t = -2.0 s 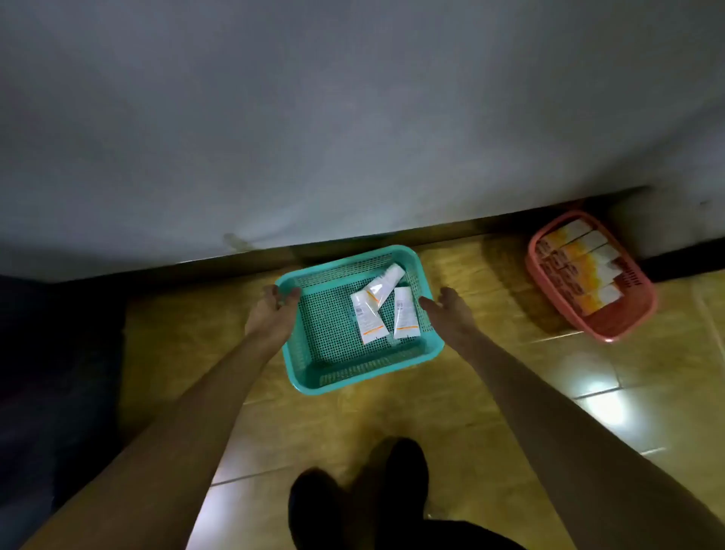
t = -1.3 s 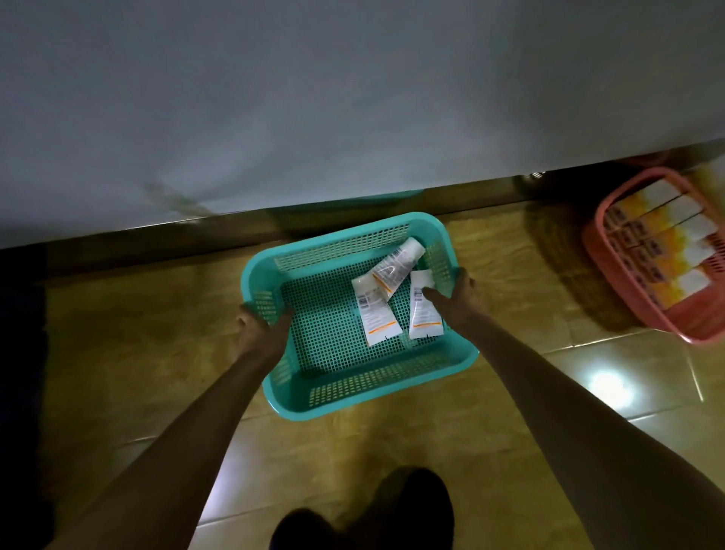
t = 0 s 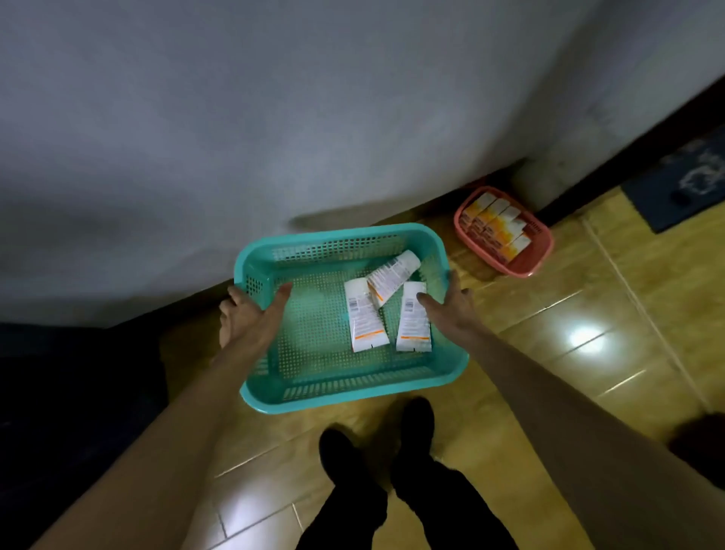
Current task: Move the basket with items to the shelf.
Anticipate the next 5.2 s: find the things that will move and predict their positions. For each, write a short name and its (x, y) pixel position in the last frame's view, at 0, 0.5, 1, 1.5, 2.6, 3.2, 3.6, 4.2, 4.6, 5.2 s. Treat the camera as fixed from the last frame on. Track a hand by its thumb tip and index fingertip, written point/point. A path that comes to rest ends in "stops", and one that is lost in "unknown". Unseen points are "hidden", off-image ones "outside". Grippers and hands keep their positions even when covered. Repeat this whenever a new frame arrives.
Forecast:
teal plastic basket: (350, 318) (431, 358) (569, 522) outside outside outside hidden outside outside outside
left hand: (287, 283)/(232, 286) (368, 319)/(290, 303) (504, 480)/(387, 430) outside outside unknown
right hand: (420, 294)/(453, 270) (532, 355)/(560, 330) (709, 530)/outside outside unknown

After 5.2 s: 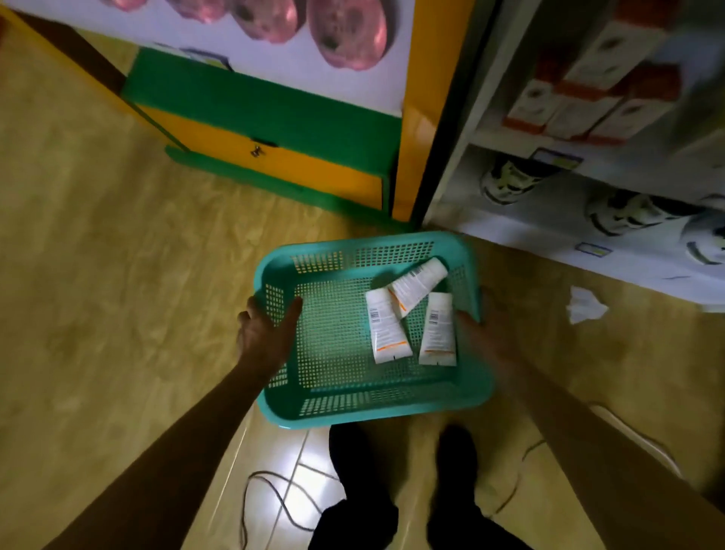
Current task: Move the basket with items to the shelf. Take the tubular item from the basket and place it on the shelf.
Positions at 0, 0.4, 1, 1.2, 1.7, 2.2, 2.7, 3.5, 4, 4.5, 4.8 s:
teal plastic basket: (372, 330) (357, 303) (337, 290) stops
white and orange tube: (386, 325) (386, 325) (386, 325) (386, 325) (354, 295) (344, 325) (342, 327) (300, 260) (188, 77) outside hidden
white and orange tube: (438, 330) (438, 330) (438, 330) (438, 330) (438, 330) (398, 283) (392, 291) (393, 222) (378, 95) outside outside
left hand: (295, 299)/(261, 298) (296, 280)/(274, 283) (290, 284)/(261, 284) (323, 293)/(303, 281) (337, 279)/(344, 282) (341, 308)/(331, 302) (341, 312)/(339, 320) (288, 230)/(292, 239) unknown
right hand: (456, 307)/(471, 293) (417, 284)/(434, 267) (384, 277)/(403, 257) (375, 279)/(380, 257) (357, 281)/(352, 289) (370, 289)/(384, 275) (366, 298)/(387, 285) (352, 211)/(393, 185) unknown

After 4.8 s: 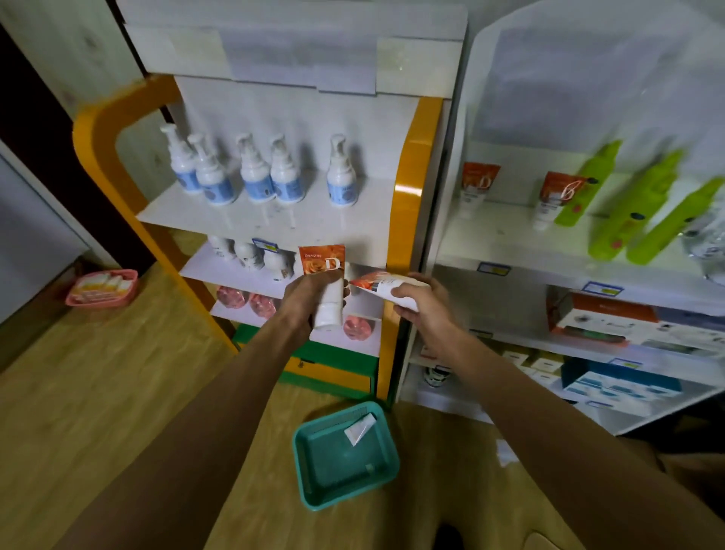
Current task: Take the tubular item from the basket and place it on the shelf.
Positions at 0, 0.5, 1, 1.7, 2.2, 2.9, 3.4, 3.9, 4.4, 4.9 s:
white and orange tube: (326, 286) (441, 242) (499, 224) (522, 198) (522, 216) (517, 223) (516, 225) (520, 220) (508, 222) (509, 222)
white and orange tube: (391, 288) (495, 241) (550, 228) (573, 196) (570, 217) (568, 230) (567, 230) (565, 231) (558, 231) (556, 230)
left hand: (340, 278)/(341, 279) (458, 237)/(453, 237) (510, 223)/(497, 219) (532, 206)/(523, 198) (527, 222)/(517, 214) (521, 229)/(511, 219) (521, 230)/(511, 221) (524, 229)/(521, 216) (514, 230)/(504, 220) (518, 228)/(506, 219)
right hand: (392, 293)/(403, 275) (504, 234)/(502, 239) (543, 235)/(537, 231) (552, 224)/(570, 205) (545, 241)/(562, 217) (546, 253)/(549, 237) (545, 255)/(545, 240) (545, 253)/(542, 240) (540, 254)/(538, 238) (539, 254)/(537, 238)

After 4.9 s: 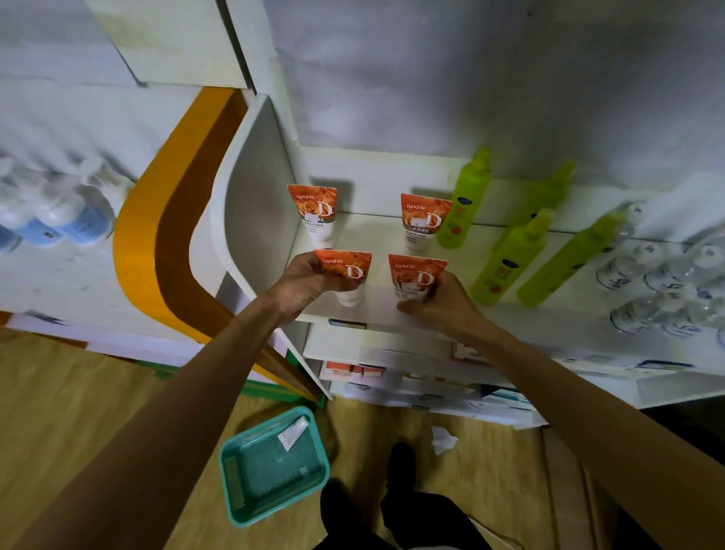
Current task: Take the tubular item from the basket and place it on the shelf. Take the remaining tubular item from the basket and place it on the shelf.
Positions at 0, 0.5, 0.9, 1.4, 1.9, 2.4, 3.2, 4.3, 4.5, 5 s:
white and orange tube: (292, 433) (292, 433) (292, 433) (292, 433) (292, 433) (292, 433) (284, 442) (197, 423) (220, 396) (284, 300)
left hand: (356, 285)/(353, 262) (347, 295)/(345, 264) (306, 355)/(305, 319) (170, 465)/(178, 456) (207, 477)/(211, 480) (267, 453)/(261, 451) (274, 455)/(275, 457) (200, 434)/(203, 416) (221, 412)/(225, 386) (286, 305)/(281, 277)
right hand: (397, 308)/(402, 279) (399, 314)/(418, 265) (418, 326)/(448, 302) (244, 450)/(251, 441) (266, 472)/(273, 461) (294, 442)/(296, 425) (290, 448)/(294, 444) (298, 391)/(293, 397) (308, 377)/(303, 394) (414, 306)/(428, 302)

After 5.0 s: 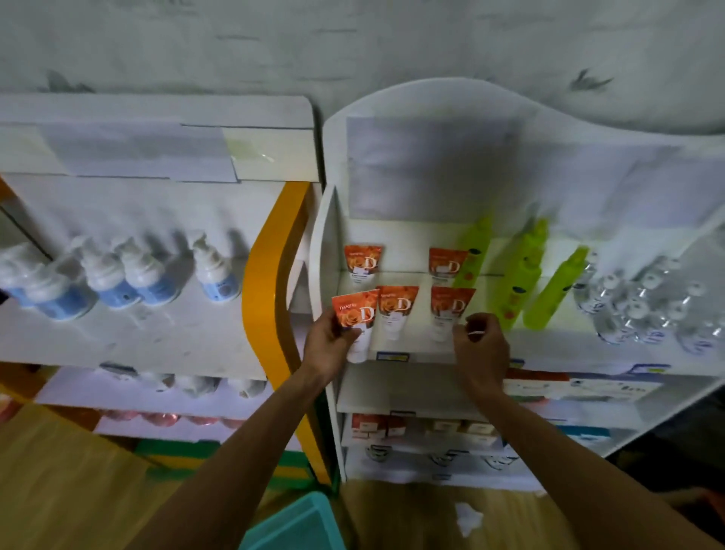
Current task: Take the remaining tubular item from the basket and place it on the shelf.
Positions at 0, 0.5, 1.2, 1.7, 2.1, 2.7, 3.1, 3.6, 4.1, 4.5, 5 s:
white and orange tube: (358, 323) (356, 305) stops
left hand: (360, 327)/(352, 307) (365, 310)/(351, 293) (368, 310)/(362, 295) (368, 316)/(361, 302) (382, 318)/(367, 305) (378, 322)/(359, 305) stops
right hand: (457, 321)/(467, 318) (461, 301)/(479, 283) (408, 298)/(423, 296) (408, 307)/(403, 293) (449, 321)/(447, 302) (449, 317)/(450, 300) (441, 291)/(448, 264) (402, 316)/(405, 297) (407, 315)/(412, 294) (404, 319)/(404, 294) (457, 296)/(461, 285)

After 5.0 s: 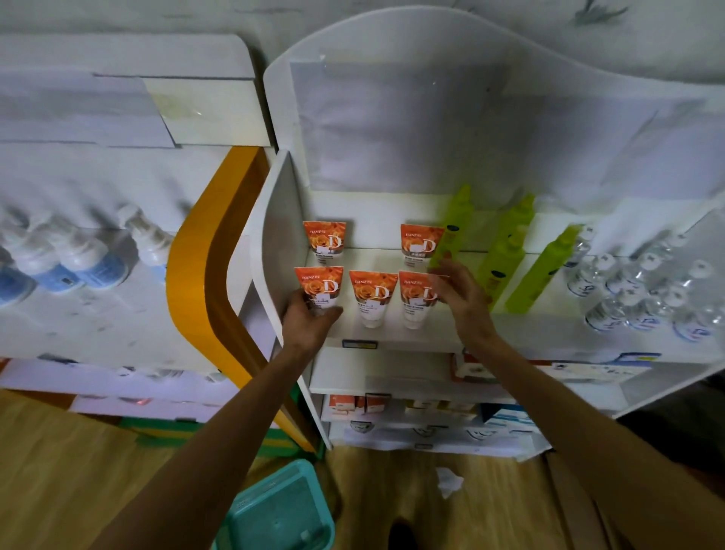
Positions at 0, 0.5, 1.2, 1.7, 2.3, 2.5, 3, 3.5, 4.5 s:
left hand: (342, 309)/(320, 293) (341, 310)/(320, 295) (341, 311)/(321, 293) (343, 308)/(319, 286) (357, 213)/(343, 183) (351, 229)/(343, 192) (339, 247)/(339, 224) (339, 247)/(340, 227) (340, 249)/(347, 223)
right hand: (424, 284)/(433, 269) (405, 321)/(417, 300) (407, 324)/(417, 301) (405, 320)/(416, 298) (407, 204)/(413, 180) (409, 237)/(404, 209) (417, 247)/(418, 242) (419, 247)/(417, 238) (414, 253)/(417, 241)

